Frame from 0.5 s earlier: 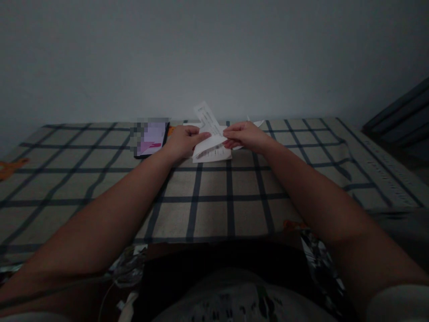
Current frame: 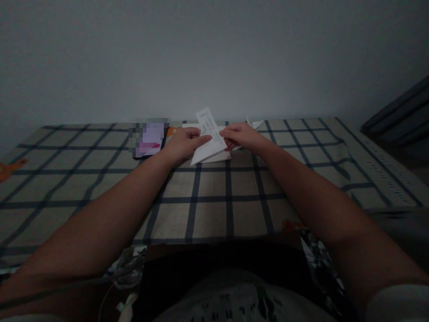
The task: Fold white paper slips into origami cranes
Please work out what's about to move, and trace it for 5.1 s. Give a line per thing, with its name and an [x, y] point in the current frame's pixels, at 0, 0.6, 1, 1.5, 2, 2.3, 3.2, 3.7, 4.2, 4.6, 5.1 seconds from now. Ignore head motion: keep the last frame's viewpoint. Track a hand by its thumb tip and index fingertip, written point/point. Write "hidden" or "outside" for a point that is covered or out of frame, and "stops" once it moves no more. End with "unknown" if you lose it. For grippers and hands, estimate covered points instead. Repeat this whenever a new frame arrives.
folded white printed paper slip: [210, 142] [209, 146] [207, 149] [205, 148] [207, 149] [207, 150] [209, 148] [208, 158] [209, 162] stops
left hand: [212, 138]/[208, 142] [212, 137]/[212, 135] [212, 134]/[210, 132] [206, 129]/[204, 129] [208, 127]/[205, 130] [208, 129]/[205, 131] [209, 129]/[202, 133] [215, 142]/[214, 139] [215, 140]/[212, 139] stops
right hand: [219, 135]/[222, 139] [217, 139]/[218, 141] [215, 143]/[220, 147] [217, 142]/[224, 144] [216, 143]/[223, 146] [216, 143]/[223, 147] [216, 141]/[221, 144] [217, 132]/[214, 130] [215, 135]/[221, 136] [215, 136]/[217, 137] [214, 138]/[216, 138]

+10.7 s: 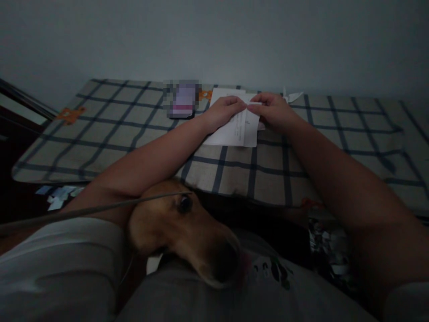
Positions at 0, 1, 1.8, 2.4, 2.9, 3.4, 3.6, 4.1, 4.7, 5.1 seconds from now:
folded white printed paper slip: [238, 130] [238, 131] [238, 130] [236, 131] [236, 132] [235, 133] [231, 134] [229, 138] stops
left hand: [245, 105]/[244, 110] [245, 106]/[243, 111] [245, 105]/[242, 111] [242, 104]/[240, 109] [243, 108]/[240, 111] [241, 110]/[239, 113] [239, 111]/[236, 114] [235, 116]/[232, 119] stops
right hand: [245, 109]/[249, 107] [243, 109]/[250, 107] [245, 109]/[250, 109] [244, 109]/[249, 107] [244, 109]/[249, 111] [244, 111]/[248, 112] [242, 113]/[245, 114] [237, 117]/[242, 118] stops

